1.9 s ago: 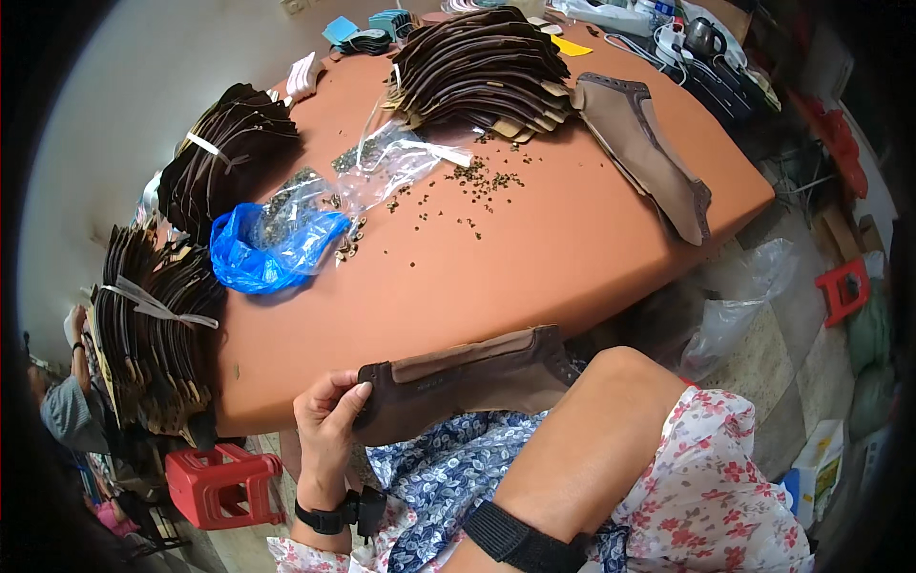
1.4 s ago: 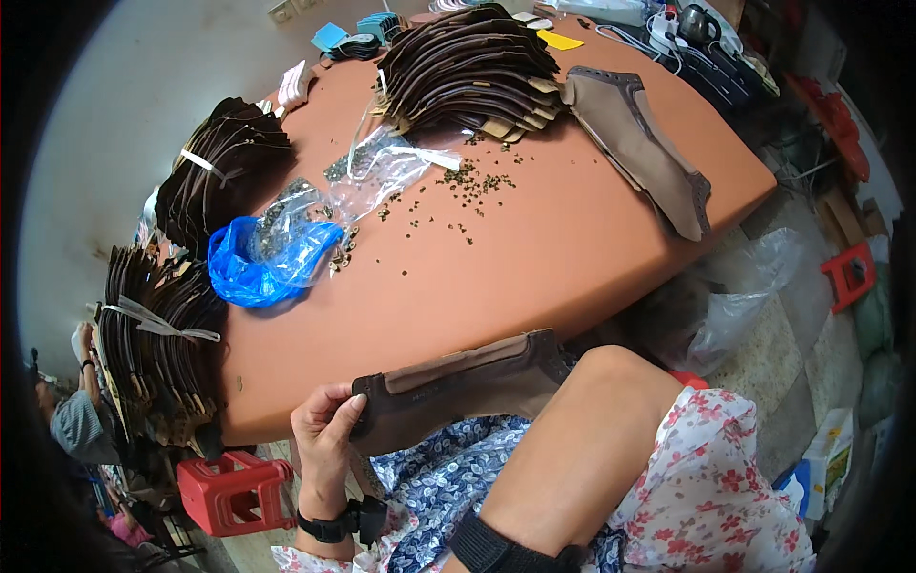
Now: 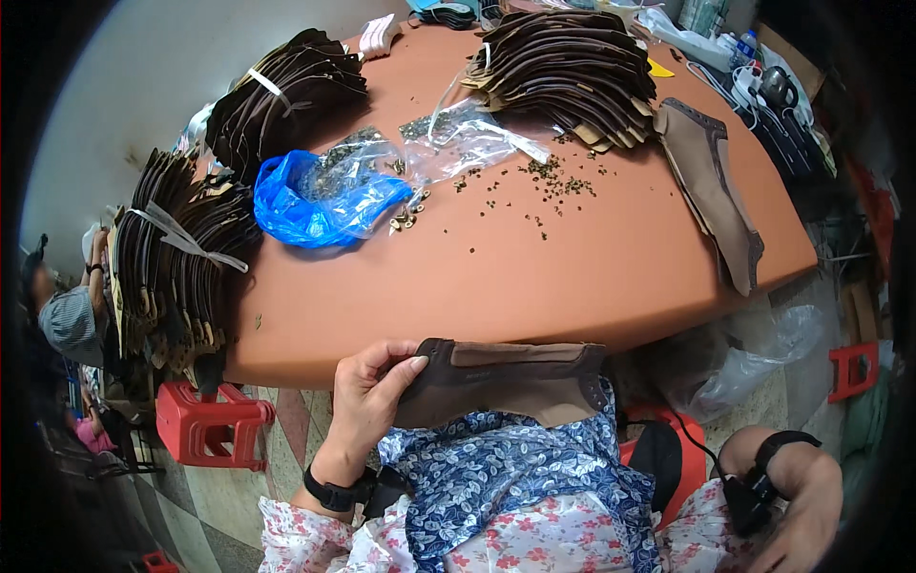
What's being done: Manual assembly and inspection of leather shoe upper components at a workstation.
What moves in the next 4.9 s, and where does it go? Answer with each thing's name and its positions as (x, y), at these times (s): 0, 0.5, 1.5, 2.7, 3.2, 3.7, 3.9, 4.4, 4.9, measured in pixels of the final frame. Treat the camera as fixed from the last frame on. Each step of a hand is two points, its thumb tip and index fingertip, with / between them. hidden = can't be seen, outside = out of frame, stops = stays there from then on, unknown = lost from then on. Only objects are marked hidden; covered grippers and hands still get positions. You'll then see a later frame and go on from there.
left hand: (421, 361)/(425, 353) (449, 381)/(451, 367) (471, 319)/(478, 311) (468, 352)/(476, 335) (466, 349)/(479, 333) stops

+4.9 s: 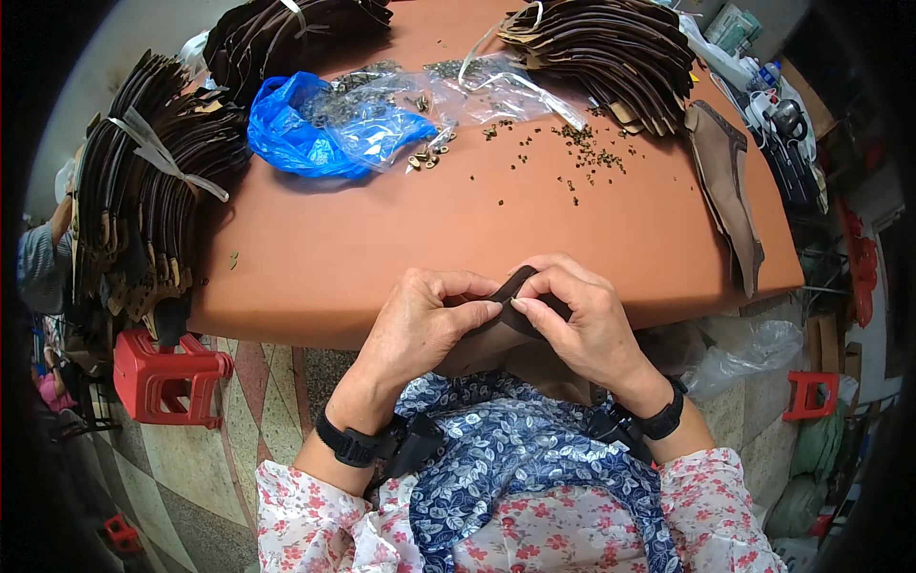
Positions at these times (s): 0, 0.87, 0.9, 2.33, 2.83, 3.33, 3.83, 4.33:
brown leather shoe upper: (512, 350) (517, 353) (517, 353) (479, 336) (494, 321) (500, 322) stops
left hand: (493, 307)/(505, 294) (494, 306)/(498, 294) (495, 306)/(499, 295) (479, 276)/(488, 258) (470, 262)/(482, 238) (474, 272)/(487, 255) stops
right hand: (523, 304)/(532, 299) (513, 297)/(520, 290) (515, 297)/(521, 287) (539, 260)/(523, 225) unknown

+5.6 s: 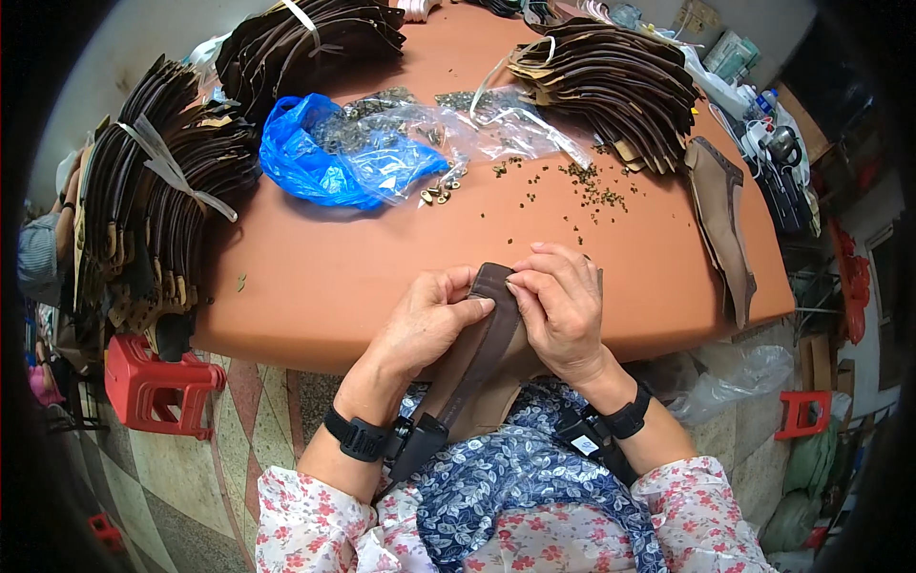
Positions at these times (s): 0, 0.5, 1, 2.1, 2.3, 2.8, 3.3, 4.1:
brown leather shoe upper: (487, 361) (489, 365) (497, 352) (508, 342) (508, 343) (512, 343) (514, 342) (496, 357)
small metal rivet: hidden hidden hidden hidden hidden hidden (600, 238) (497, 275)
right hand: (518, 288)/(521, 278) (516, 308)/(513, 286) (562, 299)/(564, 263) (571, 223)/(579, 222) (589, 228)/(593, 226) (611, 242)/(610, 239) (604, 242)/(609, 242) (508, 278)/(515, 270)

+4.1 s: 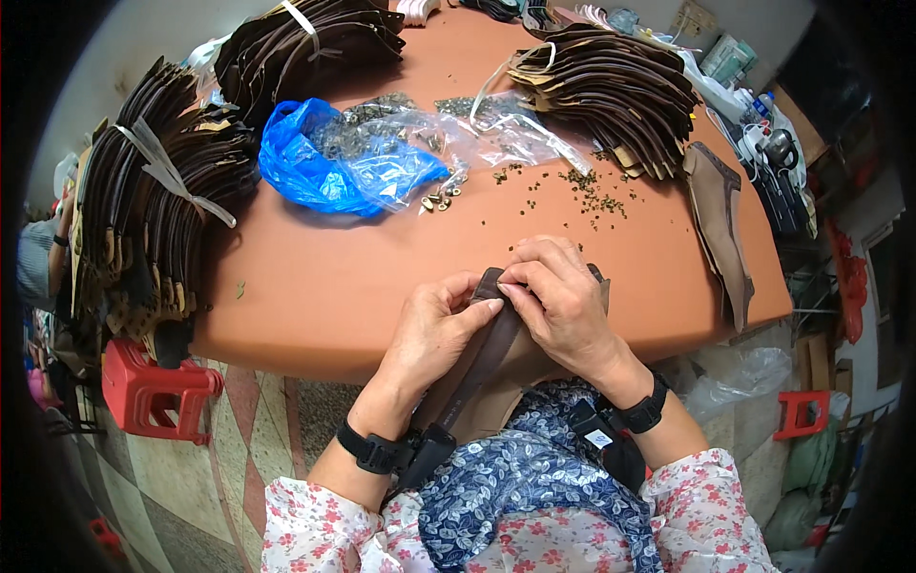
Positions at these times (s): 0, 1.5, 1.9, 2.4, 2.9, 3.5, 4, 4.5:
brown leather shoe upper: (497, 365) (497, 363) (497, 361) (491, 367) (514, 377) (771, 191) (719, 237) (736, 151)
left hand: (494, 303)/(504, 289) (492, 304)/(498, 291) (490, 301)/(494, 296) (490, 310)/(493, 301) (482, 364)/(485, 341) (387, 289)/(393, 278) (442, 288)/(442, 282) (449, 293)/(451, 287)
right hand: (509, 286)/(516, 278) (493, 279)/(500, 279) (508, 284)/(507, 279) (495, 287)/(500, 279) (535, 327)/(543, 299) (821, 261)/(820, 247) (751, 268)/(753, 261) (771, 249)/(793, 232)

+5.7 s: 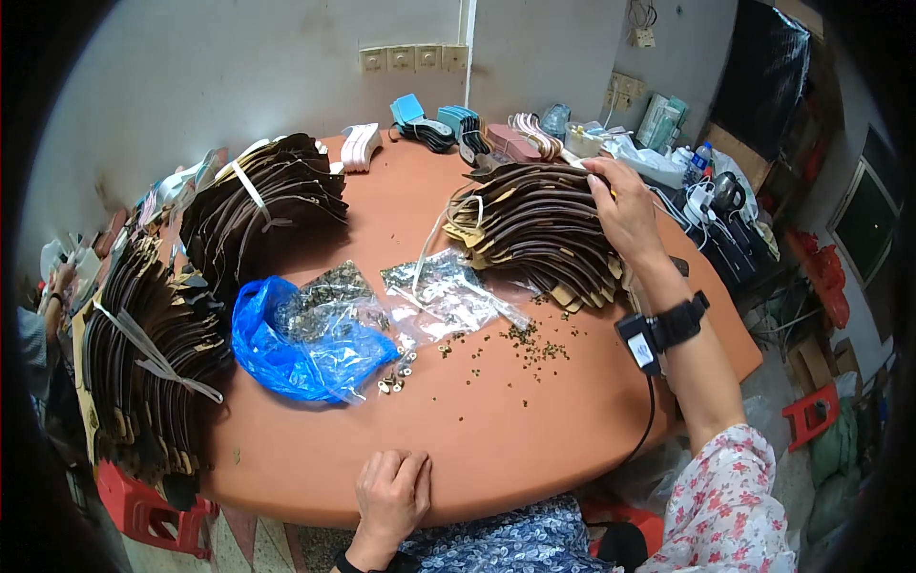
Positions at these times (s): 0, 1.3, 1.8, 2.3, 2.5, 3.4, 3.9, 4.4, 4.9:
tan leather shoe upper with brown lining: hidden (510, 172) (513, 177) (515, 177) (519, 178) (520, 175) (510, 160) (484, 483) (459, 485)
left hand: (424, 464)/(421, 458) (422, 469)/(421, 461) (421, 470)/(420, 461) (423, 469)/(420, 459) (423, 467)/(421, 460) (425, 467)/(421, 459) (421, 464)/(418, 458) (413, 485)/(431, 466) (428, 524)/(431, 496)
right hand: (593, 177)/(589, 163) (502, 177)/(511, 177) (524, 179)/(520, 175) (524, 181)/(525, 177) (530, 178)/(531, 177) (547, 175)/(531, 170) (550, 184)/(532, 170) (525, 547)/(511, 546) (541, 491)/(531, 473)

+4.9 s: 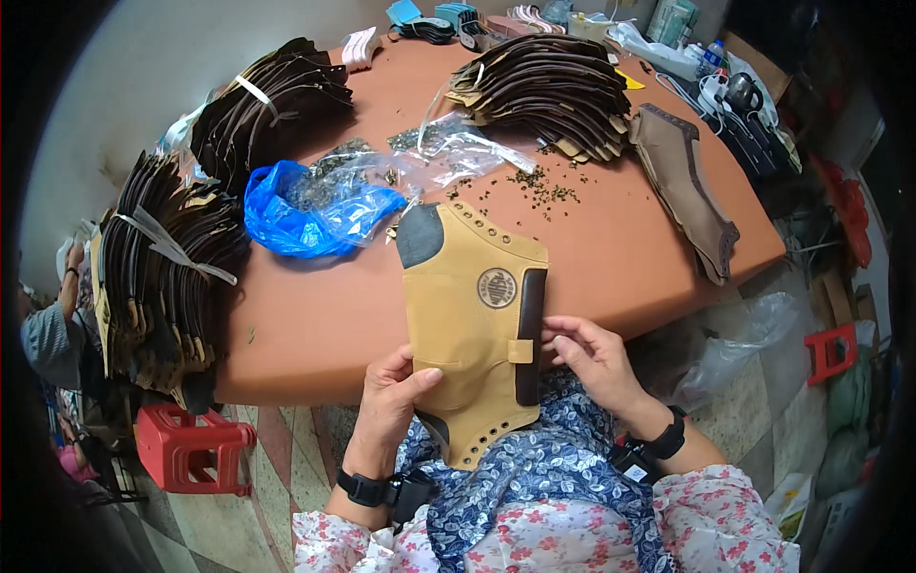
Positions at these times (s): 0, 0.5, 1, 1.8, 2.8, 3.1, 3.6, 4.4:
tan leather shoe upper with brown lining: (469, 329) (475, 306) (470, 290) (406, 298) (501, 344) (621, 375) (523, 378) (516, 361)
left hand: (437, 375)/(441, 344) (438, 374)/(444, 347) (437, 366)/(444, 337) (366, 343)/(372, 303) (409, 315)/(392, 273) (497, 362)/(482, 296) (466, 389)/(495, 301) (445, 337)/(462, 331)
right hand: (558, 338)/(548, 321) (536, 317)/(526, 304) (539, 299)/(526, 285) (526, 315)/(507, 299) (590, 294)/(583, 282) (725, 275)/(711, 232) (525, 288)/(528, 287) (546, 296)/(525, 269)

